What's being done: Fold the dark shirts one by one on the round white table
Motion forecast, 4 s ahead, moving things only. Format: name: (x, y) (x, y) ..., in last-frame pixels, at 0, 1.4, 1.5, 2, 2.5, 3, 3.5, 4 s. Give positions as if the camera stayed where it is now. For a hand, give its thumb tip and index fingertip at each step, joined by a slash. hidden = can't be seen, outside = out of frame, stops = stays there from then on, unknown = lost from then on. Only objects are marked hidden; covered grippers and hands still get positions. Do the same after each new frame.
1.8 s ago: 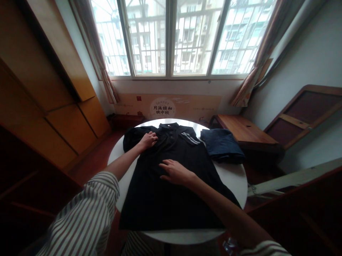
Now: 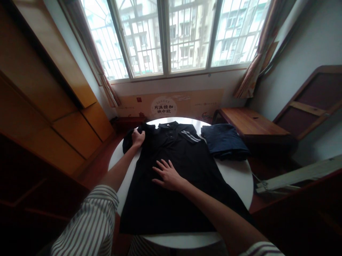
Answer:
left hand: (143, 134)/(141, 130) (148, 130)/(147, 131) (148, 130)/(148, 128) (142, 202)/(140, 202) (137, 229)/(148, 220) (129, 215)/(138, 216) (114, 219)/(118, 226) unknown
right hand: (152, 182)/(152, 168) (143, 202)/(142, 197) (142, 205)/(141, 197) (142, 210)/(138, 195) (175, 236)/(168, 217) (173, 229)/(165, 214) (247, 212)/(222, 195) (221, 216)/(210, 198)

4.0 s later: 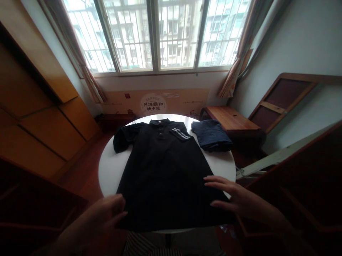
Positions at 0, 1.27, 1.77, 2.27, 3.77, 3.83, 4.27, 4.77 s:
black polo shirt with white sleeve stripes: (166, 168) (167, 168) (168, 168) (167, 168) (161, 159) (161, 159) (161, 159) (166, 166)
right hand: (212, 199)/(202, 184) (199, 121)/(198, 119) (182, 129)/(190, 122) (197, 121)/(196, 117) (191, 195)/(172, 183) (192, 171)/(179, 159) (200, 179)/(196, 170) (200, 178)/(197, 170)

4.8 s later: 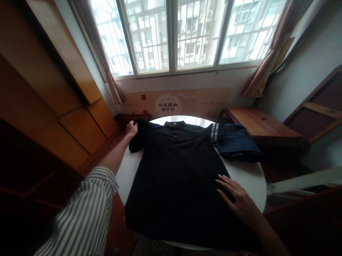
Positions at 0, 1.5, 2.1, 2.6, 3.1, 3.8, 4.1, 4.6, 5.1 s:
left hand: (139, 125)/(136, 123) (131, 208)/(142, 209) (121, 219)/(118, 218) (169, 164)/(166, 166) (178, 157)/(176, 158) (178, 158)/(176, 158) (178, 158)/(176, 158) (178, 158)/(176, 158) (154, 139)/(154, 140)
right hand: (219, 191)/(215, 181) (246, 230)/(222, 217) (252, 240)/(249, 247) (223, 145)/(224, 147) unknown

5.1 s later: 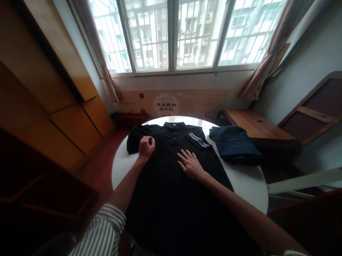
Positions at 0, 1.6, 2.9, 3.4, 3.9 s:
right hand: (178, 163)/(177, 154) (178, 163)/(177, 154) (184, 252)/(175, 228) (251, 238)/(234, 234) (266, 243)/(252, 243)

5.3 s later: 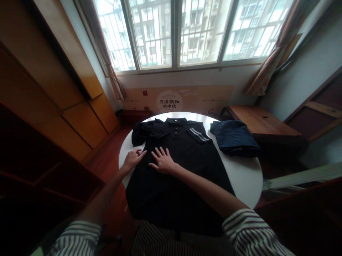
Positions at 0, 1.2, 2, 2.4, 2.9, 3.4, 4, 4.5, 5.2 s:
left hand: (146, 151)/(143, 153) (173, 153)/(175, 145) (170, 150)/(175, 145) (171, 151)/(174, 146) (175, 230)/(181, 216) (140, 213)/(148, 216) (117, 217)/(128, 216) (121, 203)/(122, 200) (148, 196)/(146, 203)
right hand: (149, 167)/(150, 155) (199, 187)/(195, 168) (166, 197)/(158, 181) (183, 245)/(169, 214) (202, 224)/(193, 218) (212, 219)/(205, 222) (247, 231)/(235, 231) unknown

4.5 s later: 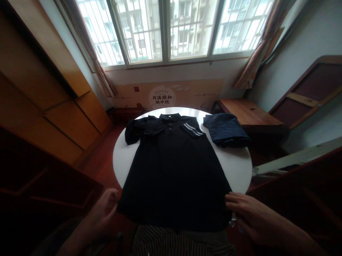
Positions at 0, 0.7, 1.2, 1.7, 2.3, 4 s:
black polo shirt with white sleeve stripes: (175, 161) (178, 162) (179, 161) (186, 159) (197, 166) (194, 161)
left hand: (118, 203)/(119, 200) (145, 194)/(144, 201) (144, 131)/(143, 136) unknown

